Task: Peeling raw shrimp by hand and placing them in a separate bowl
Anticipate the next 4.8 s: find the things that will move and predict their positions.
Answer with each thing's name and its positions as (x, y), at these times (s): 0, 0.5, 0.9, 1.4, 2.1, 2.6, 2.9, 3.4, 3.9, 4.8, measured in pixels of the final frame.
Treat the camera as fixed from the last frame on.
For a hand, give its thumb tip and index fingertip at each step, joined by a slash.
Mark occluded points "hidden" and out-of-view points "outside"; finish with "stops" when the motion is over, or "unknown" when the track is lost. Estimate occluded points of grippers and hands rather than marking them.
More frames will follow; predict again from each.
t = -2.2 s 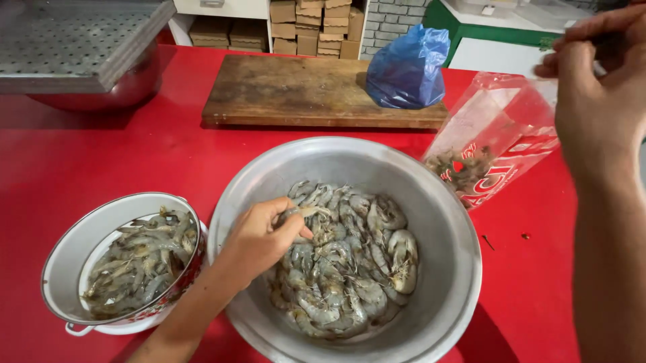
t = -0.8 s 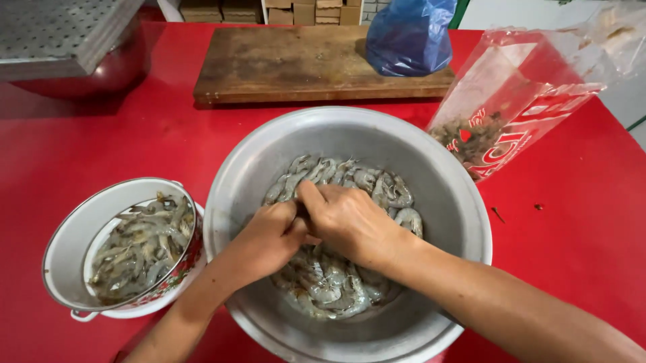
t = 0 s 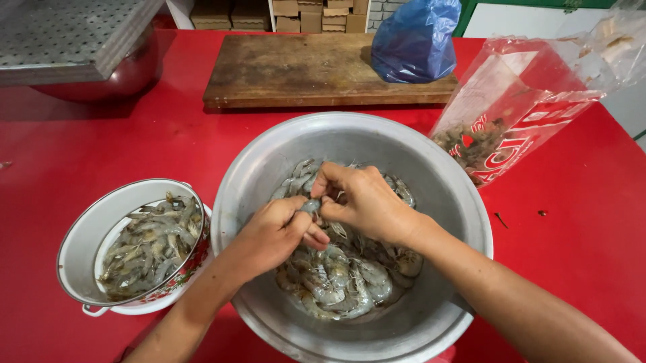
raw grey shrimp: (310, 207) (310, 201) (316, 205) (322, 198) (308, 192) (306, 198) (300, 193) (306, 198) (310, 200) (305, 203)
left hand: (312, 219)/(321, 234) (313, 216)/(333, 213) (311, 211)/(329, 211) (326, 202)/(296, 189) (303, 203)/(300, 212) (303, 203)/(302, 226) (286, 194)/(298, 211) (305, 197)/(309, 222) (316, 203)/(327, 224) (317, 214)/(310, 204)
right hand: (325, 204)/(321, 195) (322, 202)/(315, 193) (326, 202)/(315, 188) (329, 193)/(322, 181) (328, 200)/(324, 190) (324, 199)/(324, 195) (344, 181)/(330, 181) (307, 202)/(306, 192) (319, 200)/(314, 193) (317, 202)/(316, 191)

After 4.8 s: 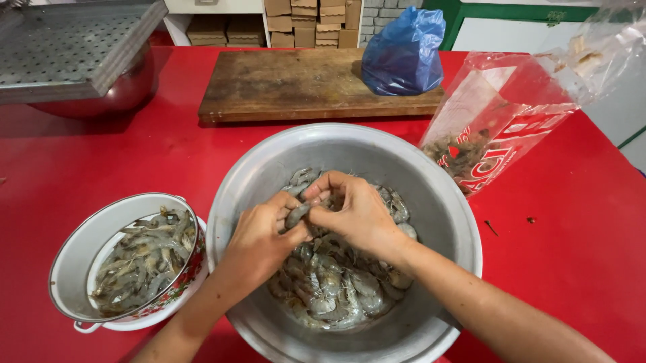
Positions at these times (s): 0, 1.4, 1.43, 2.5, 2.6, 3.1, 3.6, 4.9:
raw grey shrimp: (298, 214) (305, 201) (304, 202) (288, 193) (287, 194) (189, 184) (101, 235) (211, 232)
left hand: (310, 224)/(303, 215) (316, 218)/(292, 196) (318, 222)/(295, 202) (276, 192)/(284, 203) (275, 191)/(283, 202) (168, 171)/(184, 185) (97, 241)/(99, 240) (219, 220)/(224, 207)
right hand: (310, 213)/(309, 202) (314, 195)/(315, 196) (314, 195)/(316, 196) (320, 193)/(307, 197) (321, 191)/(307, 199) (402, 104)/(389, 92) (504, 60)/(484, 48) (330, 195)/(330, 189)

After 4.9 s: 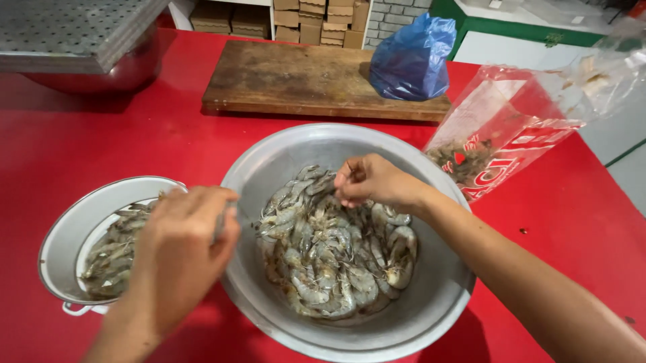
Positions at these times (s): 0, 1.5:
raw grey shrimp: (220, 222) (259, 232)
left hand: (229, 210)/(234, 198) (265, 220)/(272, 220)
right hand: (337, 194)/(337, 188) (296, 255)/(287, 252)

